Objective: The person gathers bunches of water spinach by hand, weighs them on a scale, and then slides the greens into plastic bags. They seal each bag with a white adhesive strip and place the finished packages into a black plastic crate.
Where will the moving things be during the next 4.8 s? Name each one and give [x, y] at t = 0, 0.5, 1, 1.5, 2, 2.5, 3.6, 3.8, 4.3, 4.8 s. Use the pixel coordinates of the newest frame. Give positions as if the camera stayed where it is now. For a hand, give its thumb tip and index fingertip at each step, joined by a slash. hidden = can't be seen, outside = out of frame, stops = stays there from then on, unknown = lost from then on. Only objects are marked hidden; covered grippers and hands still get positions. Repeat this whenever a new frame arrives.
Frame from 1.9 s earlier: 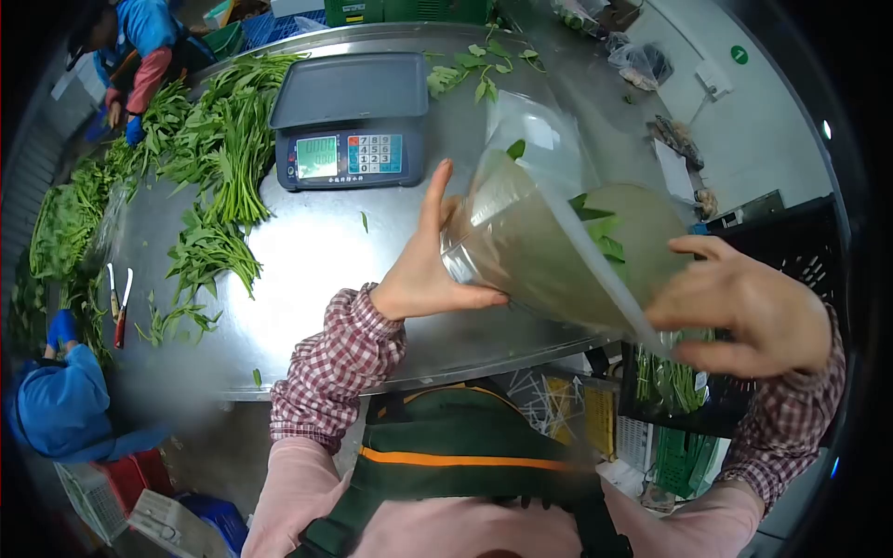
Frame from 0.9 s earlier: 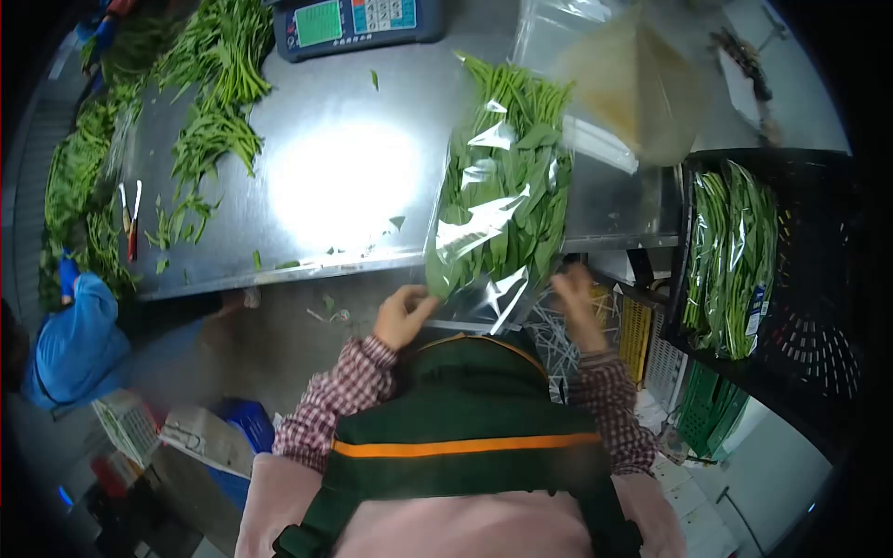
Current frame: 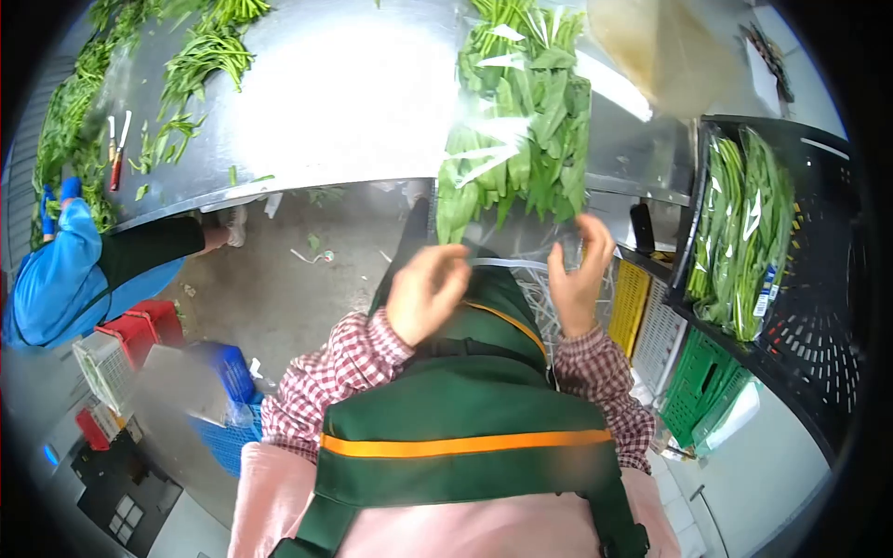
clear bag of water spinach: [516, 126] [532, 132] [542, 135] [541, 121] [543, 112] [554, 88] [538, 128] [539, 132] [538, 120] [542, 128]
white adhesive backing strip: [505, 262] hidden hidden hidden hidden hidden [505, 268] [552, 256] [612, 314] hidden
left hand: [461, 273]/[458, 244] [532, 240]/[547, 241] [566, 268]/[579, 268] [594, 110]/[610, 98] [585, 107]/[596, 103] [535, 83]/[544, 59] [491, 249]/[500, 257] [493, 253]/[500, 261] [496, 262]/[501, 271] [494, 241]/[511, 234]
right hand: [559, 247]/[581, 219] [519, 279]/[528, 247] [587, 171]/[616, 156] [602, 143]/[623, 126] [606, 135]/[614, 127] [638, 300]/[632, 288] [522, 285]/[522, 279] [543, 301]/[542, 291] [591, 362]/[588, 356] [627, 214]/[623, 199]

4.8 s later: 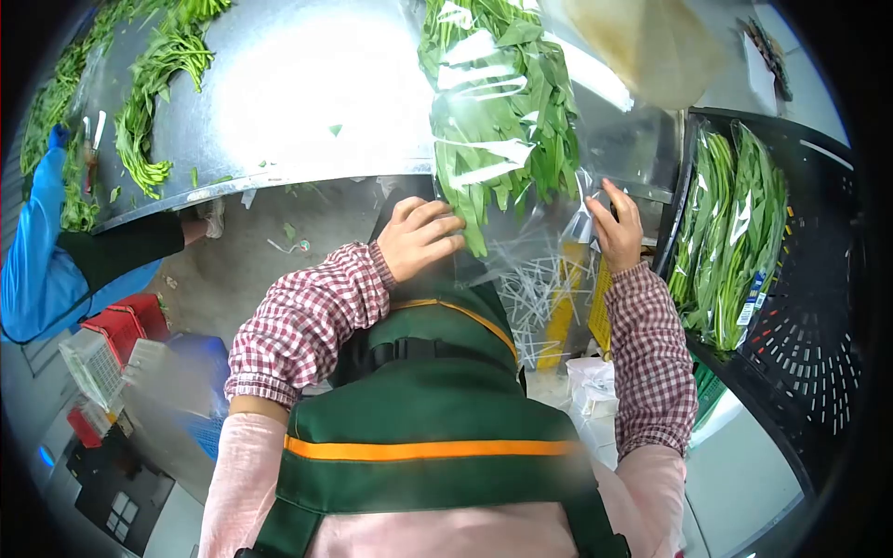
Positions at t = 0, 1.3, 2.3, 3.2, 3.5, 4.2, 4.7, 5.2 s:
clear bag of water spinach: [502, 119] outside [453, 92] hidden [838, 313] outside stops
small bunch of water spinach: [174, 53] [174, 53] [174, 53] [174, 53] [174, 53] [174, 53] [168, 56] [150, 62]

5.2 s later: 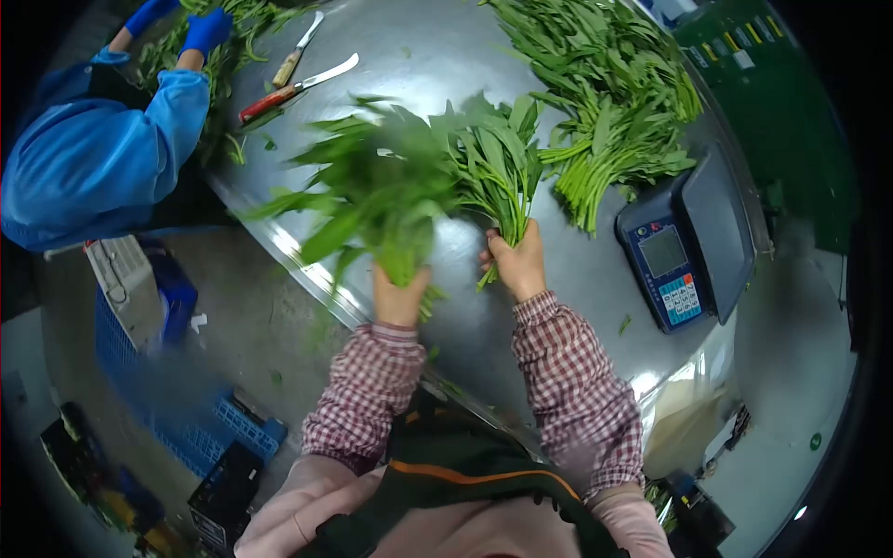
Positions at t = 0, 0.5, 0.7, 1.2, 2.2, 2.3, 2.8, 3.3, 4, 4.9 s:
large bunch of water spinach: [611, 153] [611, 153] [611, 153] [613, 153] [573, 333] [589, 341] [771, 230] [730, 235] stops
small bunch of water spinach: [384, 195] [410, 198] [429, 206] [548, 62] hidden hidden hidden hidden hidden hidden
small bunch of water spinach: [500, 167] [498, 185] [463, 214] hidden hidden hidden hidden hidden hidden hidden
handful of water spinach: hidden hidden hidden hidden hidden hidden hidden hidden [730, 181] [598, 225]
left hand: [424, 265]/[401, 249] [442, 264]/[437, 249] [461, 267]/[460, 242] [577, 128]/[556, 106] [548, 376]/[543, 359] [562, 387]/[557, 365] [757, 260]/[745, 249] [710, 225]/[685, 205] [734, 209]/[725, 187] [619, 285]/[608, 261]
right hand: [495, 234]/[507, 226] [469, 252]/[506, 215] [446, 294]/[471, 235] [598, 186]/[607, 198] [573, 378]/[566, 364] [565, 388]/[576, 363] [754, 263]/[748, 254] [689, 398]/[708, 415] [723, 247]/[725, 230] [639, 318]/[639, 296]

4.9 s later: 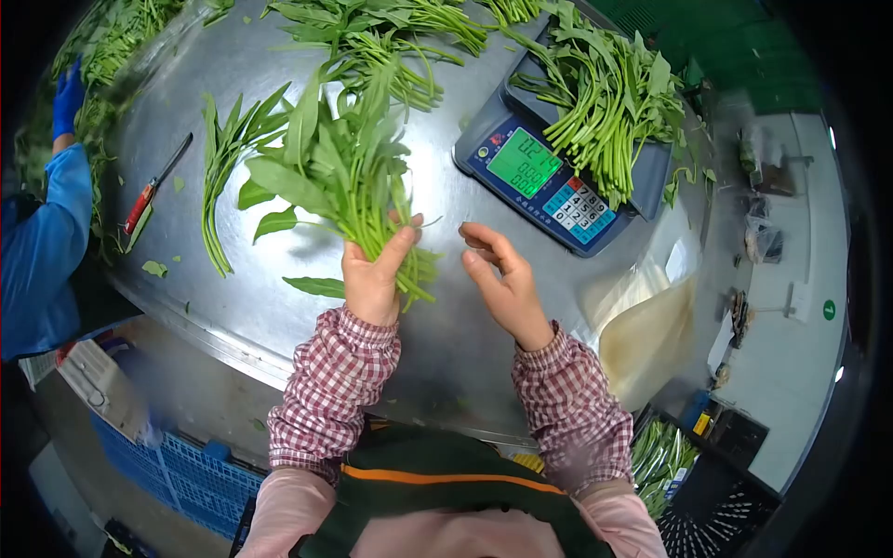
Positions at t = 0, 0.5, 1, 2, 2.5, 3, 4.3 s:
handful of water spinach: [349, 174] [411, 200] [420, 202] [339, 247] [185, 188] [355, 330] [335, 198]
left hand: [409, 230]/[392, 207] [431, 272]/[418, 241] [418, 263]/[408, 242] [271, 318]/[287, 297] [211, 227]/[195, 227] [260, 322]/[270, 302] [386, 230]/[388, 223]
right hand: [465, 259]/[466, 230] [433, 251]/[426, 255] [443, 253]/[434, 248] [546, 203]/[529, 199] [623, 139]/[644, 139] [498, 271]/[511, 250] [418, 243]/[412, 242]

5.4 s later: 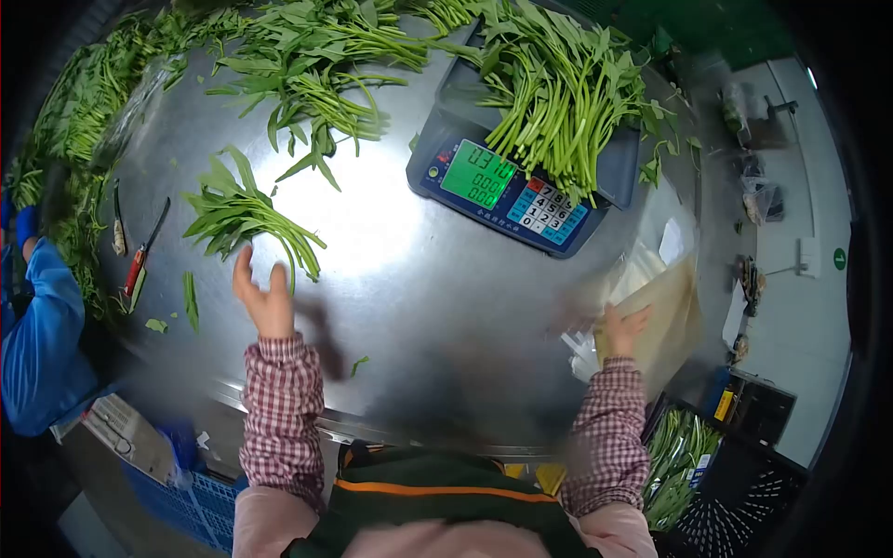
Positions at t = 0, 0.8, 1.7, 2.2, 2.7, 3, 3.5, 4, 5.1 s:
translucent yellowish plastic sheet: [659, 321] [683, 263] [683, 263] [683, 263] [666, 385] [629, 418] [575, 402] [689, 441] [641, 496]
clear plastic bag: hidden hidden hidden hidden [654, 311] [654, 311] [654, 311] [666, 296] [605, 273]
large bunch of water spinach: [561, 100] [565, 91] [488, 346] [706, 330] [653, 326] [615, 417] [577, 394] [649, 418] [596, 483]
left hand: [278, 270]/[247, 251] [575, 89]/[516, 95] [463, 405]/[439, 369] [666, 379]/[673, 359] [615, 306]/[614, 294] [574, 391]/[596, 374] [538, 391]/[518, 358] [612, 365]/[615, 343] [591, 365]/[601, 350]
right hand: [612, 307]/[651, 303] [566, 107]/[570, 96] [486, 396]/[511, 377] [663, 364]/[678, 351] [672, 375]/[666, 377] [594, 405]/[593, 410] [593, 376]/[592, 349] [650, 438]/[681, 404] [598, 505]/[614, 477]

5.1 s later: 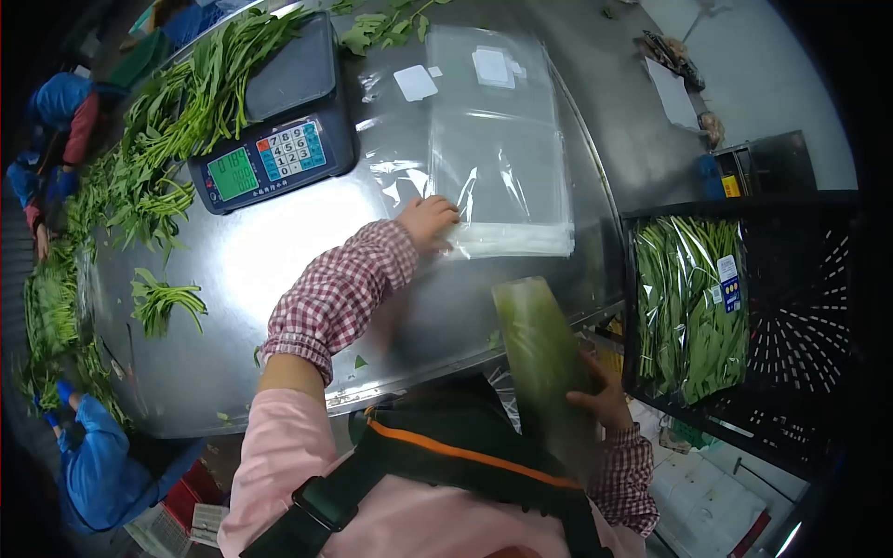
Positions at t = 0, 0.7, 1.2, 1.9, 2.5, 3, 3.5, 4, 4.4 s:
translucent yellowish plastic sheet: [547, 370] [485, 300] [459, 279] [439, 266] [500, 245] [419, 262] [481, 179] [506, 146] [507, 176]
clear plastic bag: [412, 146] [463, 170] [466, 223] [446, 234] [478, 188] [404, 261] [495, 180] [421, 292] [430, 300]
large bunch of water spinach: [547, 370] [489, 305] [474, 282] [458, 264] [477, 172] [420, 261] [494, 180] [420, 285] [429, 298]
left hand: [451, 238]/[455, 217] [480, 253]/[486, 237] [410, 303]/[402, 280] [396, 342]/[401, 314] [309, 205]/[286, 124] [331, 391]/[203, 245] [416, 228]/[438, 171] [368, 395]/[361, 378] [407, 409]/[415, 411]
right hand: [568, 399]/[579, 352] [502, 281]/[523, 246] [515, 307]/[517, 282] [502, 323]/[501, 329] [595, 204]/[574, 207] [771, 333]/[724, 233] unknown

